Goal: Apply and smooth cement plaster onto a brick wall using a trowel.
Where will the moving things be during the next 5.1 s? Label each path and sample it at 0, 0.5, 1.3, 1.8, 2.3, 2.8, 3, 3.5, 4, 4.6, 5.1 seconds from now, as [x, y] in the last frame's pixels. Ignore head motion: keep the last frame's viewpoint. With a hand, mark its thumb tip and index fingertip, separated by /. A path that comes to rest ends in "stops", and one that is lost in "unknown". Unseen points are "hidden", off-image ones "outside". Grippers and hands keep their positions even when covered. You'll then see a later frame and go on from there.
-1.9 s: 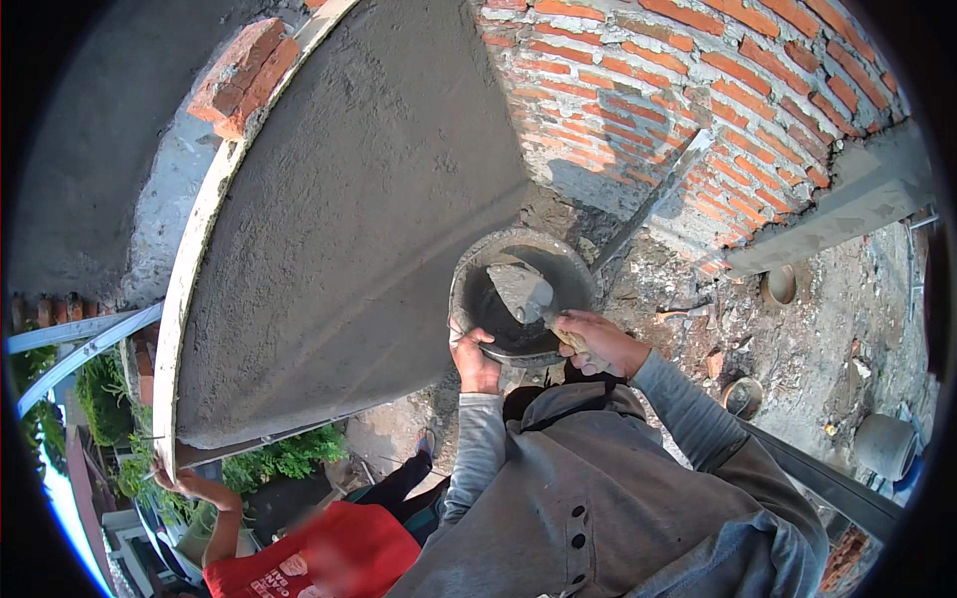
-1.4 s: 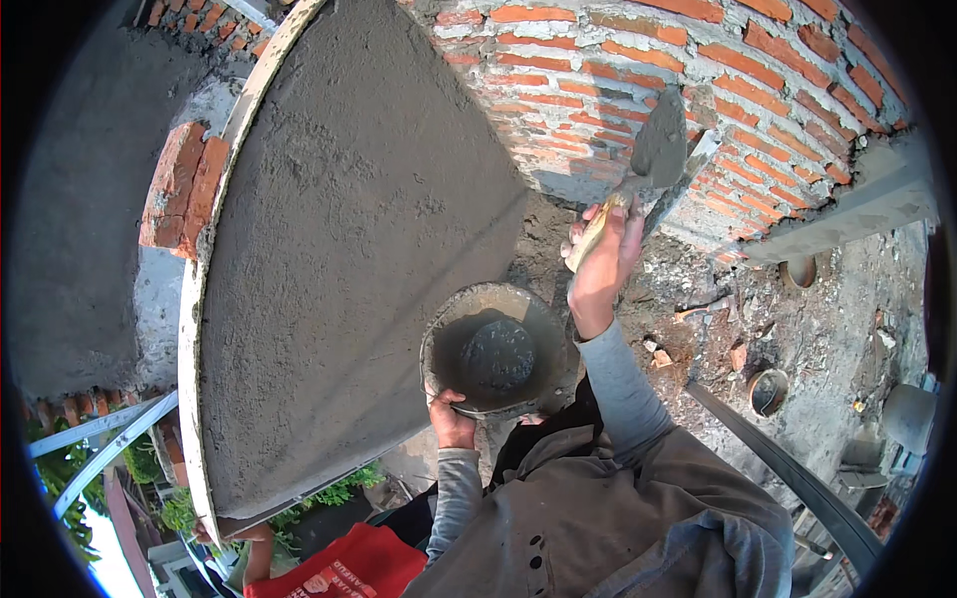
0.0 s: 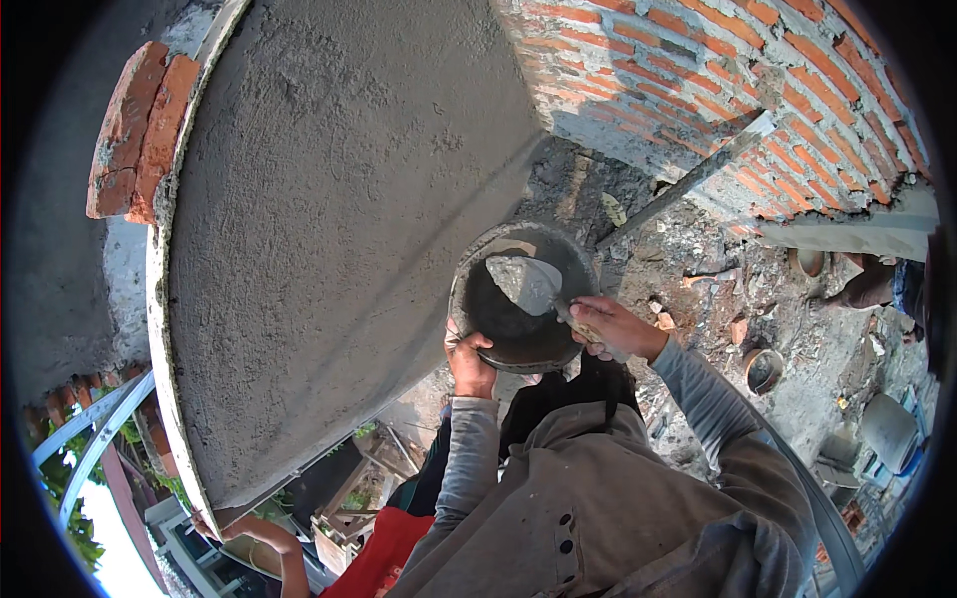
round mortar bucket: [522, 298] [469, 360] [550, 306] [546, 295] [485, 352] [544, 296] [569, 265] [541, 287] [490, 361] [550, 295] [538, 301]
steel trowel with wooden handle: [546, 296] [490, 189] [554, 308] [609, 249] [460, 195] [552, 293] [566, 283] [620, 233] [374, 295] [557, 291] [627, 240]
left hand: [487, 344]/[465, 301] [447, 401]/[426, 367] [508, 343]/[505, 301] [506, 328]/[491, 290] [461, 381]/[455, 362] [510, 332]/[505, 294] [528, 301]/[527, 253] [507, 326]/[491, 288] [454, 399]/[446, 380] [511, 335]/[503, 280] [505, 342]/[481, 303]
right hand: [575, 308]/[570, 322] [482, 226]/[493, 219] [575, 320]/[580, 318] [629, 282]/[615, 283] [464, 236]/[473, 217] [579, 304]/[581, 294] [587, 292]/[593, 300] [639, 271]/[626, 261] [406, 360]/[405, 321] [581, 299]/[585, 297] [638, 280]/[624, 281]

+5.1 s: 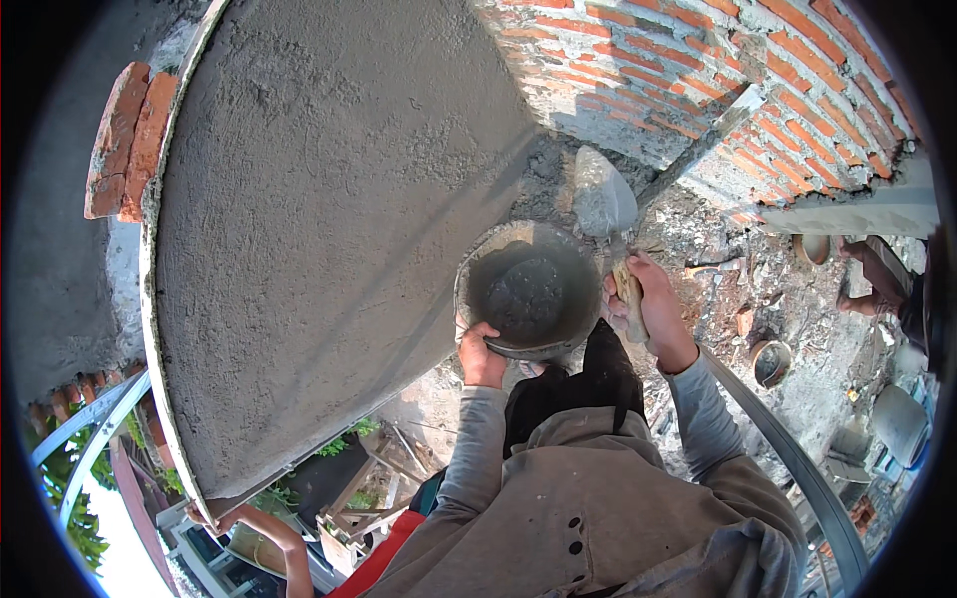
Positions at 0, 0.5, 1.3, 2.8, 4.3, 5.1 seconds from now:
round mortar bucket: [528, 290] [475, 351] [533, 276] [537, 278] [525, 288] [490, 363]
steel trowel with wooden handle: [612, 221] [331, 298] [562, 275] [558, 280] [536, 302] [538, 321]
left hand: [494, 333]/[470, 293] [439, 412]/[430, 393] [497, 322]/[479, 281] [495, 322]/[476, 280] [488, 333]/[469, 287] [468, 404]/[446, 373]
right hand: [625, 263]/[611, 264] [365, 379]/[363, 335] [593, 296]/[585, 309] [593, 287]/[587, 300] [572, 308]/[567, 327] [540, 352]/[541, 324]

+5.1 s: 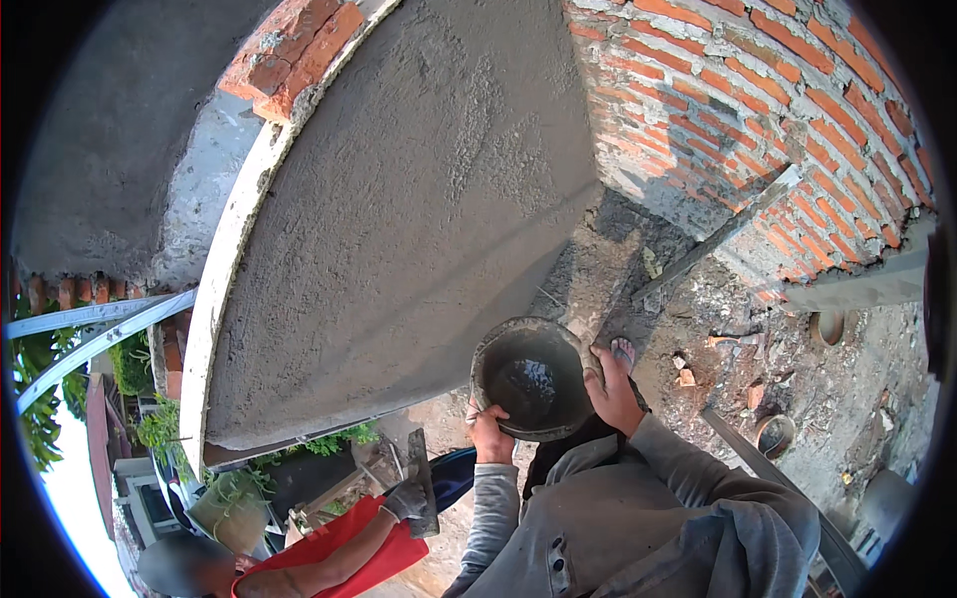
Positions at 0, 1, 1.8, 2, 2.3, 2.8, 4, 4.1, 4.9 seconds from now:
round mortar bucket: [534, 378] [574, 326] [557, 364] [563, 365] [583, 366] [567, 355] [597, 389] [606, 370] [554, 397]
steel trowel with wooden handle: [591, 341] [648, 245] [580, 362] [581, 341] [586, 380] [685, 213] [598, 392] [597, 389] [741, 81]
left hand: [505, 413]/[490, 380] [538, 357]/[524, 319] [528, 401]/[516, 365] [547, 396]/[544, 346] [559, 386]/[561, 336] [536, 384]/[520, 354] [574, 401]/[580, 351] [568, 390]/[570, 342] [528, 435]/[505, 408]
right hand: [588, 368]/[591, 345] [666, 275]/[653, 280] [621, 388]/[617, 363] [608, 356]/[605, 342] [610, 376]/[608, 386] [694, 258]/[671, 241] [617, 391]/[622, 405] [619, 388]/[620, 402] [650, 90]/[680, 83]

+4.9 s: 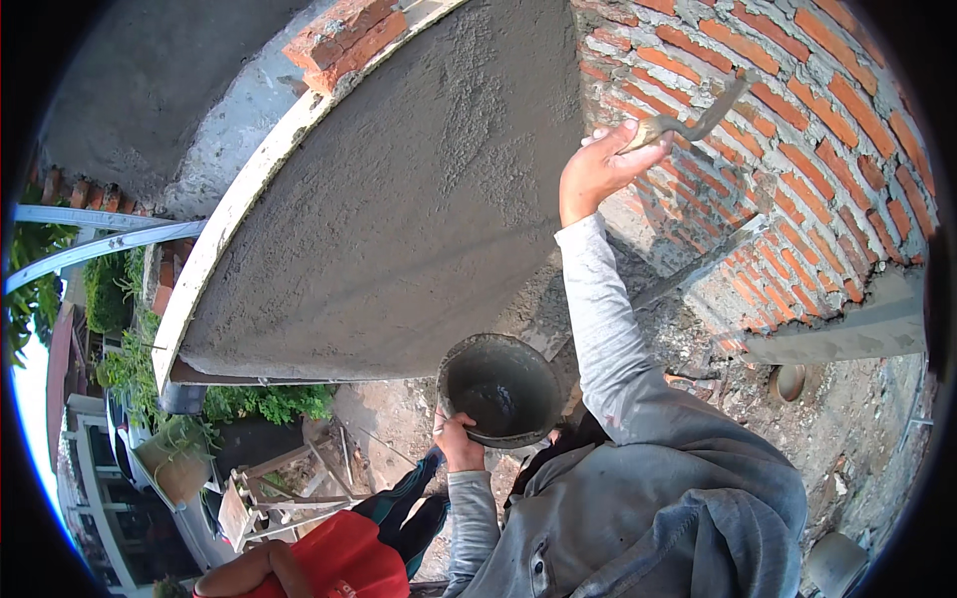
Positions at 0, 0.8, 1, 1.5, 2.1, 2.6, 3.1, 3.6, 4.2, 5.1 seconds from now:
round mortar bucket: [499, 390] [529, 341] [543, 342] [540, 332] [484, 354] [502, 313] [540, 298] [528, 304] [476, 330] [561, 264]
steel trowel with wooden handle: [700, 123] [533, 359] [552, 339] [541, 350] [705, 215] [528, 290] [544, 310] [578, 292] [563, 87] [568, 264]
left hand: [470, 422]/[453, 394] [505, 376]/[496, 333] [519, 374]/[516, 325] [499, 365]/[490, 321] [450, 377]/[437, 341] [466, 346]/[454, 307] [507, 320]/[513, 267] [488, 325]/[481, 286] [446, 349]/[439, 313] [526, 288]/[525, 243]
right hand: [614, 123]/[646, 121] [562, 381]/[560, 372] [569, 355]/[563, 348] [573, 364]/[560, 378] [651, 188]/[670, 200] [552, 316]/[546, 300] [564, 325]/[569, 332] [601, 311]/[594, 320] [540, 128]/[554, 126] [598, 290]/[597, 274]

